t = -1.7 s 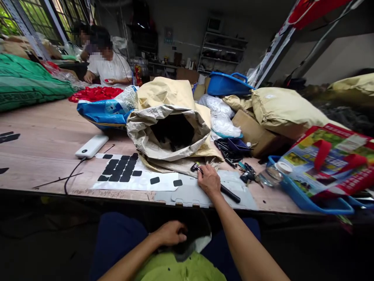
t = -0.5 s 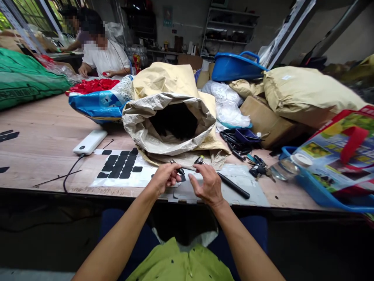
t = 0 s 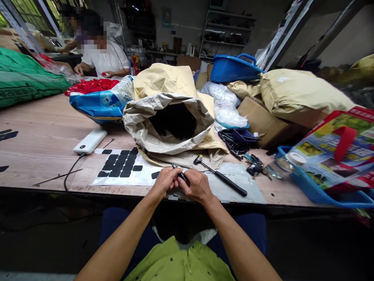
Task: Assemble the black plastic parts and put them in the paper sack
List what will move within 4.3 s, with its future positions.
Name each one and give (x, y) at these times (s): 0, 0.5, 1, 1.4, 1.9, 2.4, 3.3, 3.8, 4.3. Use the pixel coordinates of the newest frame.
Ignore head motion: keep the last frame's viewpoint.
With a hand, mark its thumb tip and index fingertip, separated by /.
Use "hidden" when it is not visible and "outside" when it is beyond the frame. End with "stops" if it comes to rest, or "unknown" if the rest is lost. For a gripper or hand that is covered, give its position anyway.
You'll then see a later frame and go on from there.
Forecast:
small hammer with black handle: (221, 176) (221, 176) (223, 178) (225, 180) (204, 194) (204, 191) (216, 172) stops
left hand: (177, 169)/(172, 177) (179, 172)/(174, 180) (177, 174)/(175, 178) (178, 176)/(176, 176) (178, 180)/(176, 176) (178, 180)/(176, 176) (177, 177)/(175, 176) (185, 223)/(186, 216) (182, 217)/(181, 213)
right hand: (174, 178)/(179, 182) (175, 181)/(179, 184) (198, 171)/(199, 167) (210, 171)/(208, 170) (194, 189)/(189, 178) (195, 190)/(190, 177) (202, 166)/(200, 162) stops

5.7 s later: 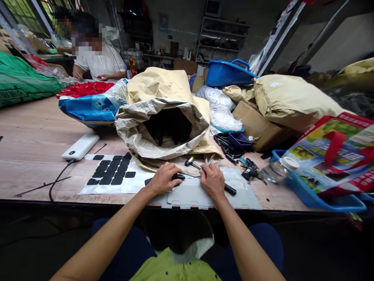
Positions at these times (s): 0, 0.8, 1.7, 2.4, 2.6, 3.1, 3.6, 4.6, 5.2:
small hammer with black handle: (212, 177) (200, 196) (212, 186) (214, 182) stops
black plastic part: hidden hidden hidden hidden hidden hidden hidden (174, 155) (180, 176)
right hand: (197, 171)/(196, 168) (189, 187)/(184, 178) (198, 177)/(196, 169) (199, 174)/(198, 169) stops

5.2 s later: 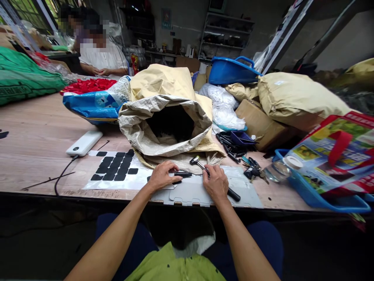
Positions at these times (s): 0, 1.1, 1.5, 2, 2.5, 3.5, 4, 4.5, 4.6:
small hammer with black handle: (216, 180) (203, 194) (208, 189) (215, 176) (215, 177) (216, 177) (216, 177) (216, 176) (219, 177)
black plastic part: (182, 174) (176, 173) (179, 173) (179, 172) (184, 231) hidden hidden hidden hidden
black plastic part: hidden hidden hidden hidden hidden hidden (183, 153) (180, 174) (180, 173)
left hand: (176, 178)/(173, 172) (174, 177)/(171, 174) (173, 177)/(172, 173) (173, 177)/(173, 173) (179, 240)/(180, 234) (179, 137)/(175, 136) (180, 157)/(181, 152) (175, 178)/(176, 173) (176, 178)/(176, 173)
right hand: (200, 171)/(200, 167) (189, 183)/(183, 174) (195, 179)/(191, 171) (200, 168)/(199, 164) (200, 169)/(199, 165) (200, 169)/(200, 166) (200, 169)/(200, 167) (201, 168)/(200, 166) (203, 167)/(201, 164)

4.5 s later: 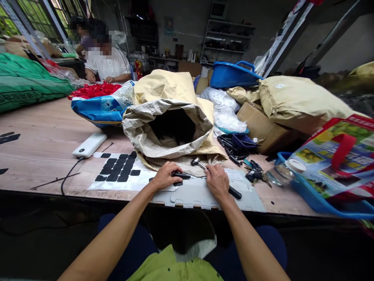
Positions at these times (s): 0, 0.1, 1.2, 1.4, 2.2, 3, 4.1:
small hammer with black handle: (217, 179) (220, 179) (207, 196) (211, 189) (218, 183) stops
left hand: (177, 180)/(177, 175) (177, 180)/(177, 175) (177, 181)/(176, 176) (176, 181)/(177, 176) (178, 181)/(178, 176) (176, 238)/(177, 229) unknown
right hand: (202, 170)/(201, 168) (204, 169)/(202, 166) (193, 185)/(187, 176) (198, 179)/(193, 171) (201, 175)/(201, 170) stops

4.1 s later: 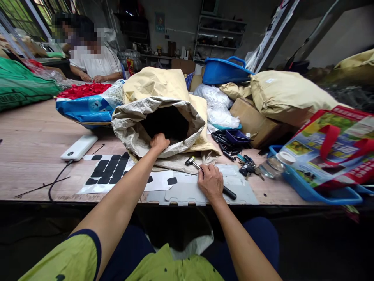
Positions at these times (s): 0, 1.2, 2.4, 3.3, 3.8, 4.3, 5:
small hammer with black handle: (212, 179) (197, 193) (211, 177) stops
black plastic part: hidden (174, 175) (173, 176) (182, 228) hidden hidden hidden
right hand: (196, 172)/(195, 168) (185, 182)/(180, 174) (195, 170)/(193, 166) stops

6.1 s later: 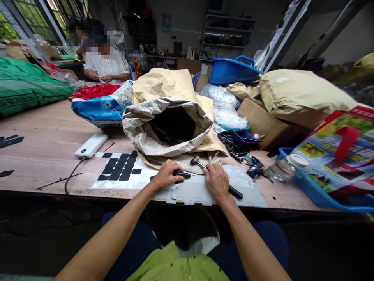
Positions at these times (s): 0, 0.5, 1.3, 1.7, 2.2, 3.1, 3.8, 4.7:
small hammer with black handle: (217, 179) (206, 192) (214, 189) (219, 179) (218, 179) (219, 179) (219, 180) (217, 182)
black plastic part: hidden hidden hidden hidden hidden hidden (174, 143) (181, 173)
left hand: (179, 179)/(177, 174) (177, 178)/(177, 175) (176, 178)/(178, 174) (179, 178)/(177, 174) (181, 178)/(180, 175) (179, 253)/(186, 243) (168, 143)/(167, 141) (178, 178)/(178, 173)
right hand: (201, 170)/(201, 169) (191, 181)/(187, 176) (198, 178)/(194, 173) (202, 171)/(201, 168) stops

